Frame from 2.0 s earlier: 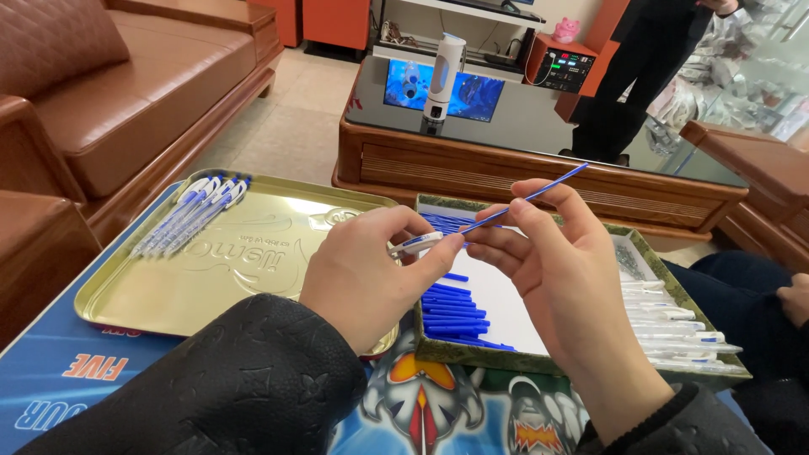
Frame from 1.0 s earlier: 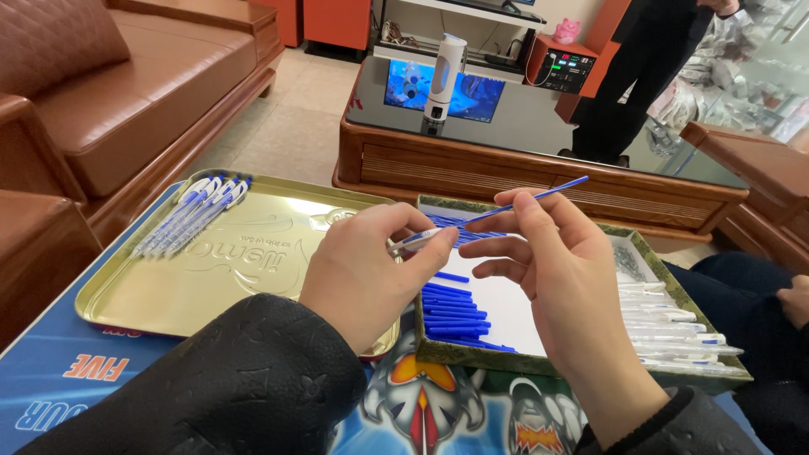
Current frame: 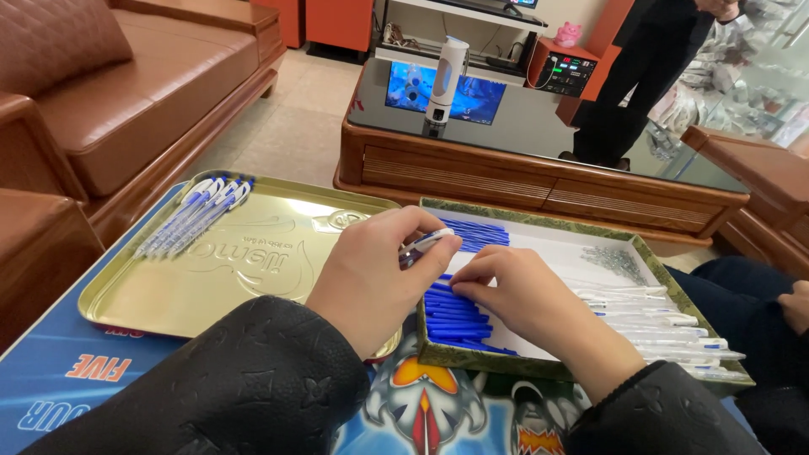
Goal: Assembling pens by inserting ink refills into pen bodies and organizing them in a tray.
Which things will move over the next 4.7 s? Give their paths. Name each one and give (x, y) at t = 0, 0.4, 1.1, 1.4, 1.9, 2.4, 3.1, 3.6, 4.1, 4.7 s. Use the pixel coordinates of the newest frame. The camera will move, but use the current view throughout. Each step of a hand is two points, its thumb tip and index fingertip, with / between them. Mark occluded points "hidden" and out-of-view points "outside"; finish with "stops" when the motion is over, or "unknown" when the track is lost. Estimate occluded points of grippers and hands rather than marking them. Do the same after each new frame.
clear pen body with white clip: (416, 246) (417, 248) (416, 252) (417, 254) (413, 249) (414, 252) (413, 259) (422, 246) (418, 240) (421, 221)
short blue plastic pen plunger: (451, 282) (471, 231) (487, 221) (484, 223) (468, 231) (464, 235) (452, 249) hidden hidden hidden
left hand: (453, 238)/(445, 249) (448, 241)/(454, 238) (453, 242)/(452, 250) (454, 245)/(455, 247) (452, 241)/(453, 246) (456, 247)/(452, 249) (441, 259)/(440, 256) (436, 253)/(430, 247) (431, 251)/(426, 242) (422, 227)/(420, 230)
right hand: (456, 287)/(449, 290) (482, 247)/(467, 230) (476, 229)/(482, 218) (478, 226)/(477, 225) (491, 218)/(476, 224) (484, 224)/(472, 235) (461, 242)/(443, 255) (482, 229)/(464, 237) (486, 228)/(469, 242) (510, 219)/(487, 231)

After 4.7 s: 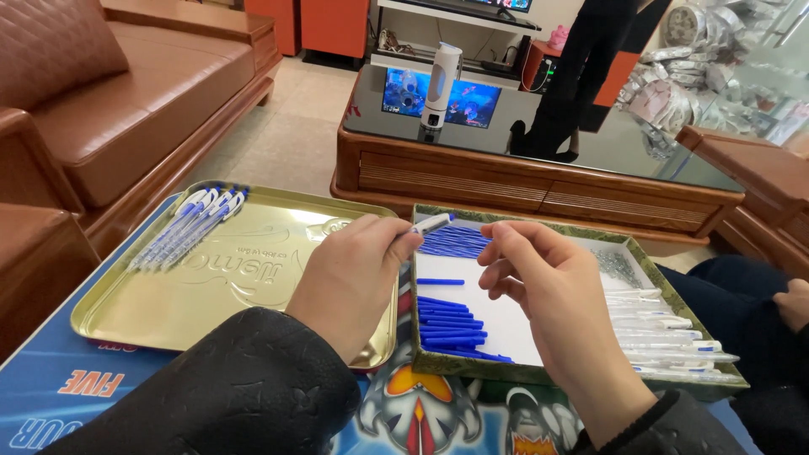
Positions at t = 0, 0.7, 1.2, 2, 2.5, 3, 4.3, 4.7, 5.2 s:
clear pen body with white clip: (412, 230) (409, 253) (408, 241) (191, 200) hidden hidden hidden hidden hidden
clear pen body with white clip: hidden hidden hidden hidden hidden hidden (607, 293) (606, 292) (565, 250)
left hand: (413, 236)/(412, 239) (422, 262)/(416, 237) (415, 250)/(409, 240) (203, 209)/(192, 205) (260, 182)/(256, 187) (466, 316)/(458, 327) (494, 334)/(464, 337) (493, 333)/(469, 332) (514, 310)/(502, 266)
right hand: (500, 227)/(478, 239) (487, 240)/(457, 261) (515, 231)/(482, 250) (531, 222)/(496, 242) (476, 262)/(457, 276) (486, 321)/(481, 323) (566, 302)/(566, 306) (571, 296)/(580, 310) (553, 234)/(550, 244)

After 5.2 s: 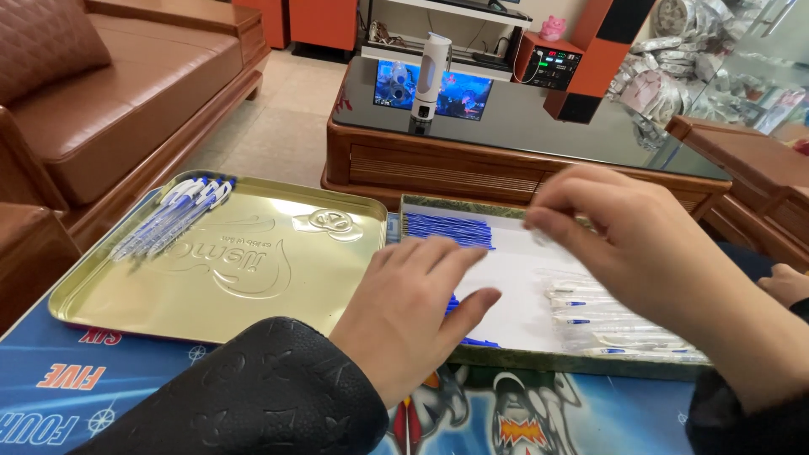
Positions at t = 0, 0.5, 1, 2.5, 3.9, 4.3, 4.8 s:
clear pen body with white clip: (546, 235) (434, 214) (439, 261) (438, 250) (420, 230) (366, 212) (370, 219)
small metal spring: hidden hidden (576, 251) (535, 217) hidden hidden hidden
left hand: (495, 294)/(484, 252) (440, 222)/(448, 209) (439, 268)/(433, 277) (445, 258)/(446, 243) (431, 238)/(433, 226) (382, 215)/(367, 211) (382, 222)/(371, 221)
right hand: (533, 218)/(531, 229) (537, 159)/(524, 169) (575, 257)/(575, 259) (553, 215)/(538, 199) (467, 217)/(452, 202) (444, 249)/(440, 246) (442, 248)/(446, 253)

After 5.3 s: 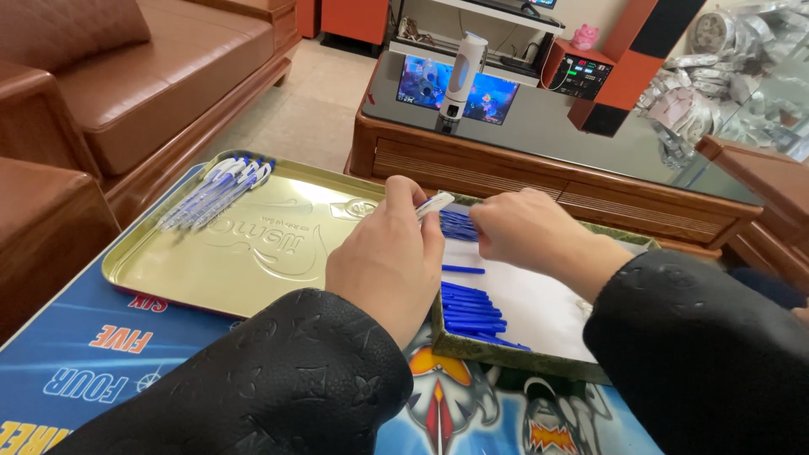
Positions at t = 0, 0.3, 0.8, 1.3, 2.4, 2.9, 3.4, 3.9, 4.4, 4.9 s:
clear pen body with white clip: (421, 212) (430, 221) (444, 245) (446, 247) (445, 236) (448, 240) (447, 243) stops
thin blue ink refill: (468, 222) (535, 207) (582, 185) (587, 192) hidden hidden hidden hidden hidden hidden
short blue plastic pen plunger: hidden hidden hidden hidden hidden hidden (474, 276) (520, 227) (527, 218) (509, 230)
left hand: (432, 213)/(420, 216) (441, 225)/(428, 224) (482, 240)/(447, 245) (503, 240)/(449, 254) (477, 234)/(454, 234) (482, 240)/(454, 245) (479, 243)/(457, 248) (482, 242)/(464, 250) (490, 234)/(455, 264) (490, 239)/(457, 266)
right hand: (481, 241)/(490, 243) (524, 207)/(514, 169) (563, 202)/(552, 194) (586, 197)/(566, 193) (476, 283)/(466, 283) (471, 268)/(501, 304) (471, 273)/(472, 286) (512, 236)/(505, 229) (523, 221)/(519, 216) (533, 209)/(495, 229)

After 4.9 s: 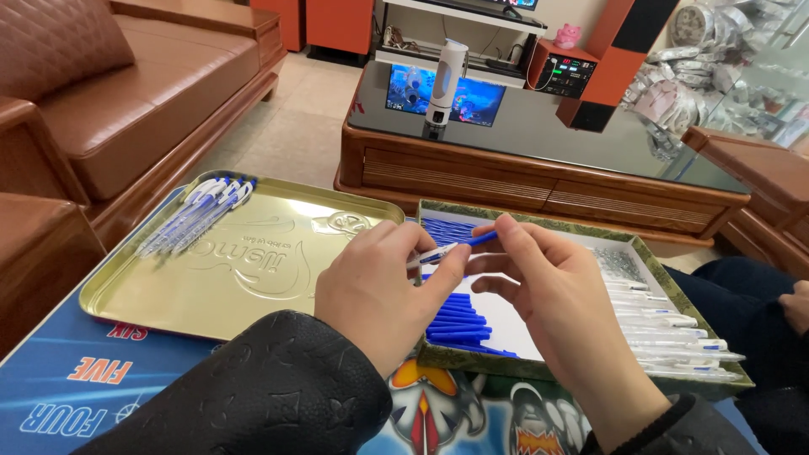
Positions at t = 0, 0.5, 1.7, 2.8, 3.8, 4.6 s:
clear pen body with white clip: (422, 259) (428, 263) (427, 248) (422, 248) (201, 181) (200, 191)
left hand: (462, 248)/(432, 277) (465, 256)/(441, 270) (444, 253)/(436, 238) (447, 252)/(422, 252) (208, 187)/(206, 178) (232, 206)/(205, 183)
right hand: (501, 217)/(468, 238) (481, 236)/(452, 248) (492, 230)/(479, 245) (500, 232)/(476, 238) (528, 225)/(495, 235) (520, 229)/(488, 238)

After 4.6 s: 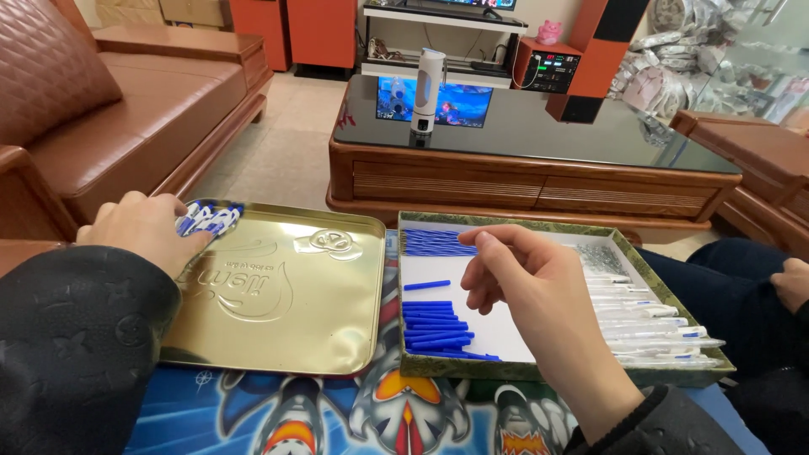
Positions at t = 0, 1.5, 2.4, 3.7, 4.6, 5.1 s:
short blue plastic pen plunger: hidden (431, 304) (433, 274) hidden hidden hidden
clear pen body with white clip: hidden hidden hidden (589, 282) (600, 263) (471, 241)
left hand: (213, 235)/(185, 215) (411, 290)/(411, 295) (422, 281)/(427, 266) (460, 313)/(449, 300) (460, 313)/(451, 301) (422, 284)/(449, 236)
right hand: (484, 238)/(456, 249) (452, 314)/(449, 322) (464, 274)/(456, 270) (639, 260)/(634, 267) (587, 256)/(583, 255) (499, 219)/(480, 234)

